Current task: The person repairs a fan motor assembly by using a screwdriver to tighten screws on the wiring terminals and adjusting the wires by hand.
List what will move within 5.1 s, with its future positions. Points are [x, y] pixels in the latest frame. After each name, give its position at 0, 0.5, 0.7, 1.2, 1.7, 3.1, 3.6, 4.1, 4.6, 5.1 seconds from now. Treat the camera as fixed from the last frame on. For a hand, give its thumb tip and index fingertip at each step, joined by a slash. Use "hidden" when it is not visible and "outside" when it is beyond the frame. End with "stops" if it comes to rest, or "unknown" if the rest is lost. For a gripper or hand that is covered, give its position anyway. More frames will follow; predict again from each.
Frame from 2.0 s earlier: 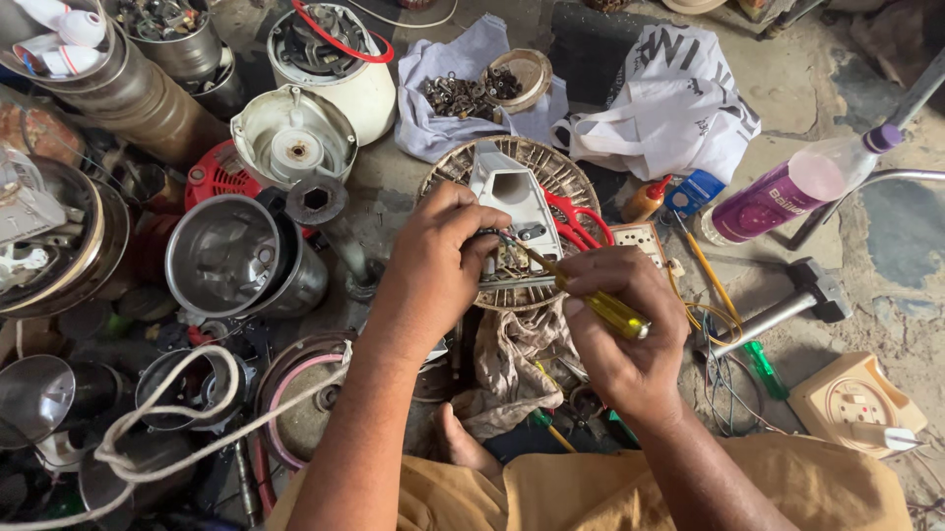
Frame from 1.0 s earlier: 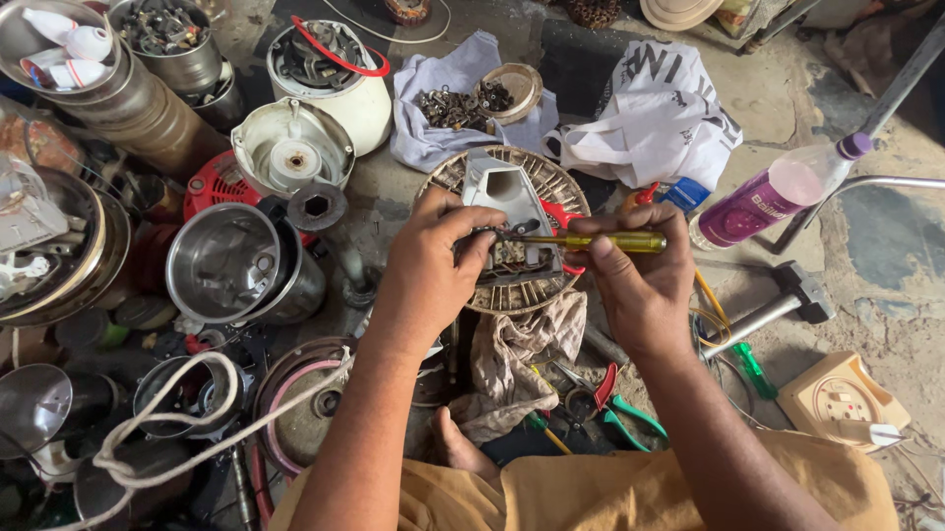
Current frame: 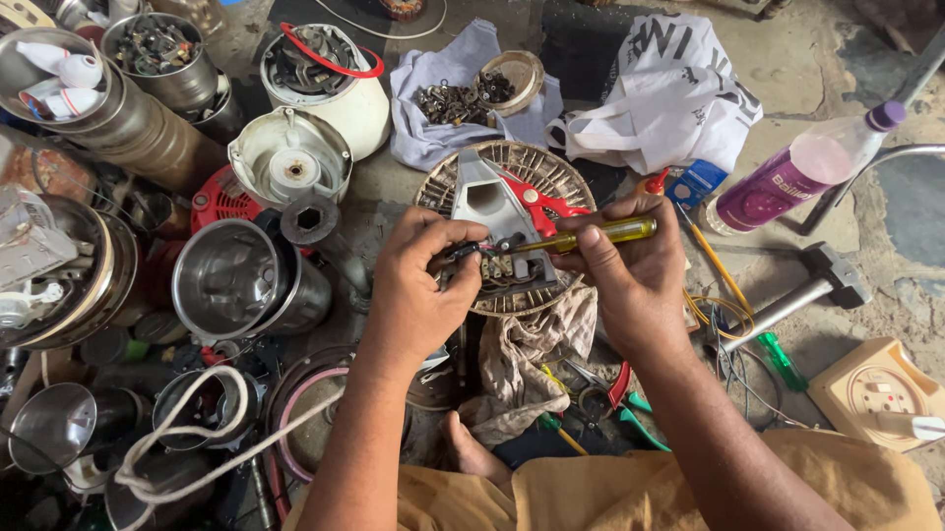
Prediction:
yellow-handled screwdriver: [583, 237] [600, 245] [605, 243] [573, 254] [583, 261] [578, 267] [557, 253] [547, 247] [551, 244] [549, 234]
white appliance housing with wiring terminals: [496, 227] [503, 214] [514, 209] [500, 215] [501, 207] [495, 214] [503, 223] [507, 220] stops
left hand: [473, 258]/[478, 235] [481, 235]/[480, 214] [497, 229]/[499, 204] [498, 231]/[499, 210] [492, 224]/[498, 210] [490, 229]/[494, 213] [506, 240]/[508, 222] [504, 234]/[505, 220] [504, 227]/[504, 213] [505, 222]/[502, 206]
right hand: [589, 230]/[612, 213] [602, 246]/[638, 210] [606, 249]/[648, 215] [574, 263]/[606, 245] [586, 274]/[623, 258] [552, 278]/[565, 241] [560, 259]/[571, 250] [557, 256]/[569, 238] [557, 253]/[571, 236] [559, 245]/[577, 221]

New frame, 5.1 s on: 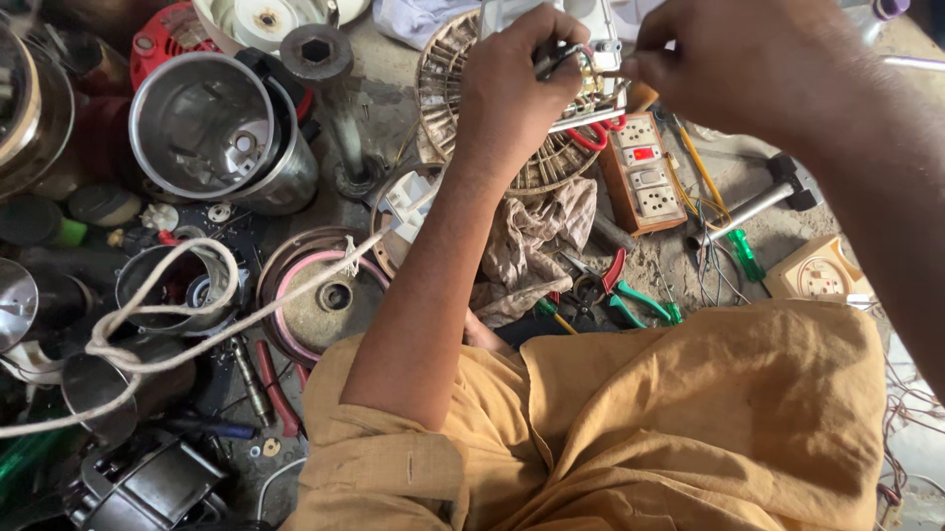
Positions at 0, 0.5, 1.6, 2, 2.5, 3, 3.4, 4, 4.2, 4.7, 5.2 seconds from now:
yellow-handled screwdriver: [623, 74] [619, 76] [609, 75] [642, 74] [610, 60] [609, 82] [602, 78] [606, 77] [605, 75] [606, 76] [625, 80]
white appliance housing with wiring terminals: [582, 53] [576, 49] [574, 48] [563, 37] [558, 38] [557, 30] [536, 39] [533, 46] [537, 44] [541, 48] [553, 52]
left hand: [574, 61]/[577, 38] [568, 69]/[573, 47] [561, 67]/[570, 47] [548, 59]/[551, 27] [545, 62]/[542, 28] [532, 59]/[555, 32] [519, 88]/[520, 56] [520, 44]/[509, 27] [524, 64]/[523, 22] [516, 41]/[500, 27] [540, 30]/[529, 7]
right hand: [637, 83]/[654, 61] [623, 87]/[634, 69] [614, 79]/[629, 71] [606, 96]/[627, 64] [586, 66]/[604, 50] [580, 88]/[601, 55] [561, 84]/[586, 44] [559, 85]/[585, 45] [563, 84]/[587, 44] [569, 86]/[593, 47] [577, 96]/[600, 58]

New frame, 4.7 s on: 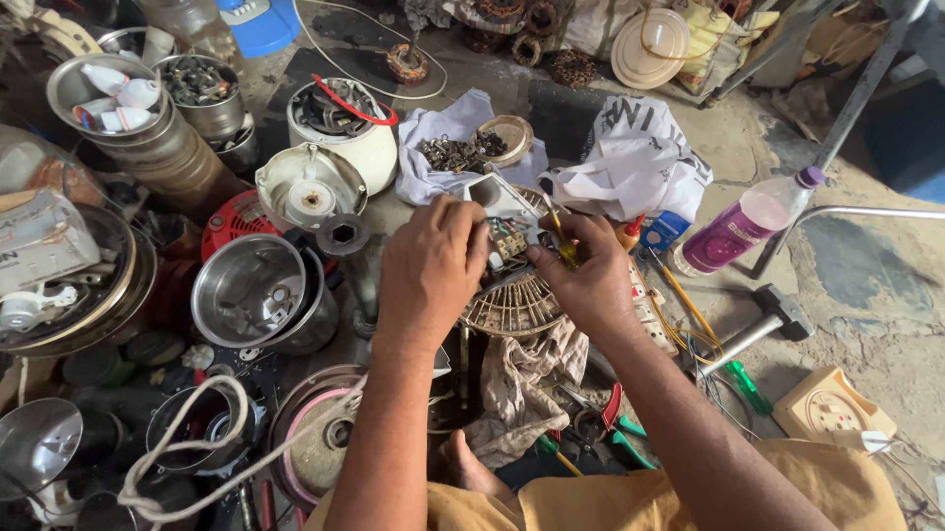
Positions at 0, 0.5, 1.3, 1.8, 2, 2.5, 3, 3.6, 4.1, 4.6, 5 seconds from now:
yellow-handled screwdriver: [563, 242] [578, 245] [565, 238] [555, 253] [559, 249] [540, 240] [563, 232] [564, 237] [590, 235] [590, 237] [562, 249]
white appliance housing with wiring terminals: [506, 227] [516, 229] [506, 223] [503, 210] [504, 208] [492, 200] [503, 219] [502, 219] [507, 220] stops
left hand: [483, 227]/[471, 219] [502, 218]/[492, 204] [496, 217]/[482, 212] [500, 225]/[490, 216] [502, 237]/[493, 225] [500, 228]/[486, 223] [493, 224]/[485, 205] [498, 218]/[495, 203] [501, 218]/[494, 205] [506, 222]/[501, 206] [491, 227]/[513, 218]
right hand: [533, 250]/[550, 221] [540, 258]/[557, 228] [525, 231]/[528, 214] [529, 244]/[515, 229] [539, 242]/[516, 226] [513, 236]/[509, 212] [526, 226]/[529, 216] [528, 232]/[522, 207] [542, 231]/[547, 197] [539, 228]/[553, 193] [519, 252]/[545, 207]

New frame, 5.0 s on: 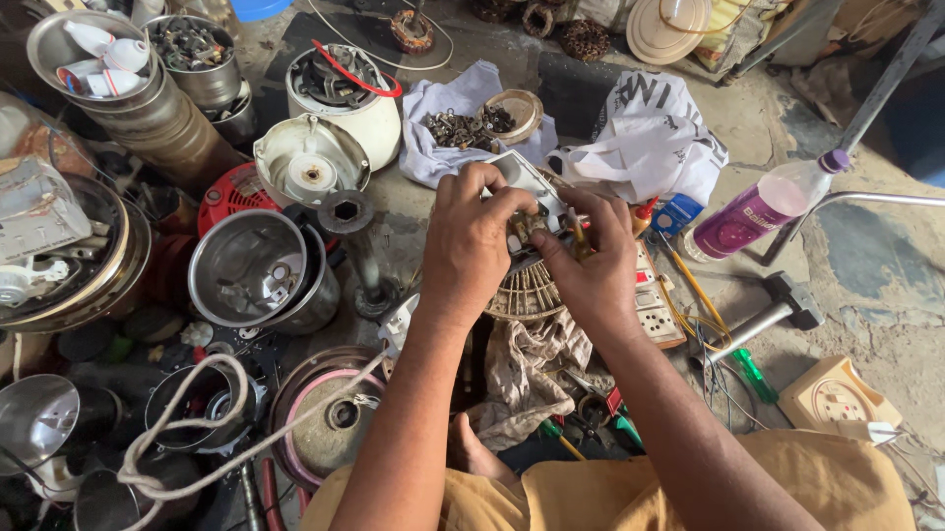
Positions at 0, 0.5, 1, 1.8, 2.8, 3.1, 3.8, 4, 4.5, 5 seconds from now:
yellow-handled screwdriver: [579, 236] [584, 238] [588, 237] [574, 251] [569, 255] [572, 256] [567, 255] [566, 256] [565, 256] [573, 258]
left hand: [506, 211]/[529, 203] [520, 233]/[520, 222] [518, 232]/[535, 202] [528, 236]/[527, 215] [514, 231]/[512, 216] [512, 227]/[511, 217] [517, 230]/[517, 214] [517, 231]/[517, 213] [516, 220]/[516, 207] [523, 215]/[515, 208]
right hand: [533, 238]/[563, 192] [537, 239]/[566, 199] [542, 241]/[567, 202] [548, 236]/[566, 206] [543, 240]/[560, 208] [546, 240]/[561, 209] [544, 240]/[558, 208] [542, 241]/[557, 209] [543, 243]/[558, 209] [547, 240]/[570, 222]

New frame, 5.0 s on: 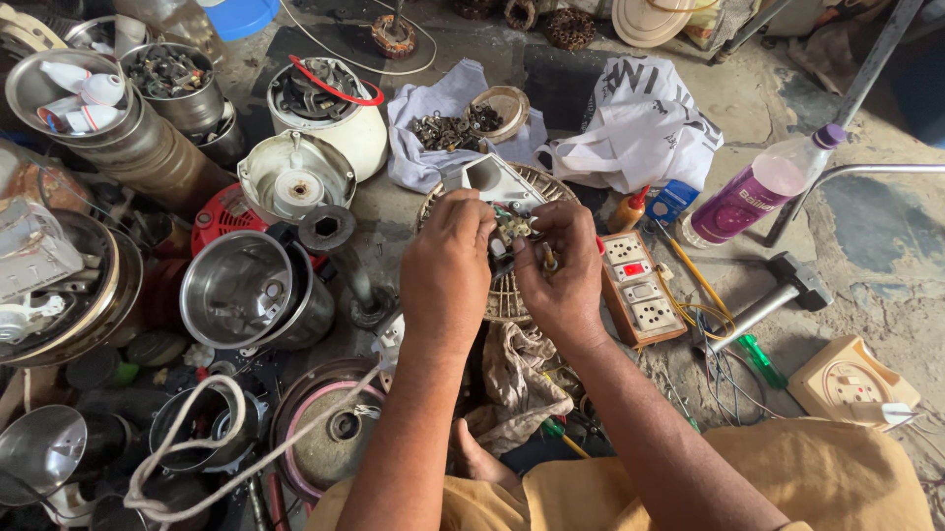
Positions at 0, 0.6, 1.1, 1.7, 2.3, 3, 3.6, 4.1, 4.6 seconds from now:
yellow-handled screwdriver: [548, 260] [570, 240] [628, 255] [603, 233] [554, 219] [556, 200] [564, 208] [583, 233] [574, 231]
white appliance housing with wiring terminals: [505, 208] [497, 207] [497, 218] [492, 218] [492, 220] [487, 216] [491, 218] [491, 215] [494, 206]
left hand: [490, 220]/[481, 214] [474, 229]/[485, 199] [483, 229]/[477, 216] [482, 249]/[481, 223] [477, 246]/[479, 216] [459, 238]/[474, 211] [464, 249]/[482, 208] [466, 255]/[486, 218] [483, 252]/[492, 214]
right hand: [520, 242]/[542, 223] [538, 246]/[541, 216] [628, 271]/[634, 241] [614, 244]/[615, 224] [565, 227]/[575, 197] [579, 190]/[590, 174] [583, 204]/[594, 184] [611, 245]/[633, 223] [606, 238]/[628, 216]

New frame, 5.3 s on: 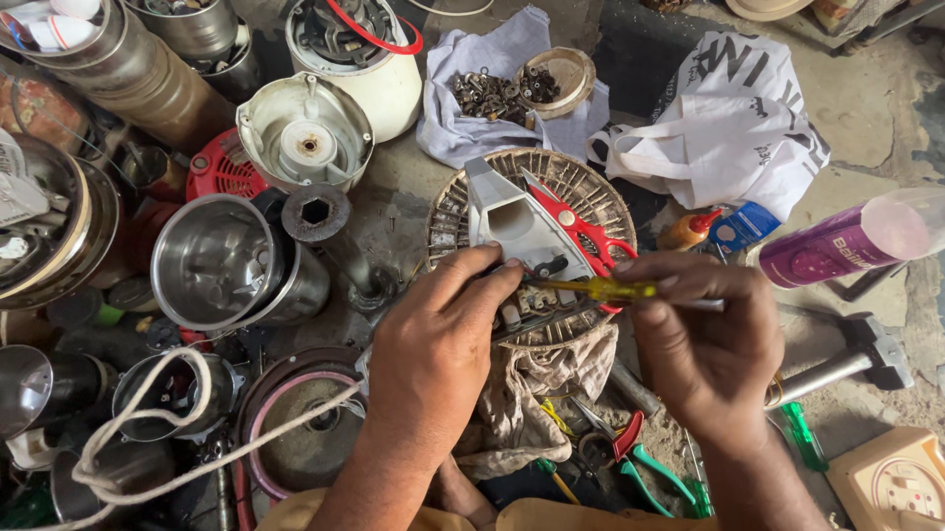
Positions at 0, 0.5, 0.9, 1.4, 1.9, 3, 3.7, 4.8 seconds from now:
yellow-handled screwdriver: [620, 291] [621, 284] [622, 273] [623, 263] [607, 286] [605, 269] [600, 244] [554, 386]
white appliance housing with wiring terminals: [524, 251] [526, 248] [527, 253] [527, 253] [523, 253] [516, 257] [519, 260] [508, 271]
left hand: [491, 299]/[511, 268] [506, 304]/[515, 268] [502, 292]/[508, 260] [503, 293]/[510, 260] [489, 295]/[505, 257] [487, 284]/[496, 261] [483, 288]/[493, 257] [474, 290]/[501, 258]
right hand: [648, 304]/[677, 293] [657, 291]/[680, 276] [657, 270]/[674, 260] [656, 259]/[672, 244] [636, 298]/[658, 275] [639, 275]/[656, 255] [627, 232]/[634, 211] [565, 398]/[560, 393]

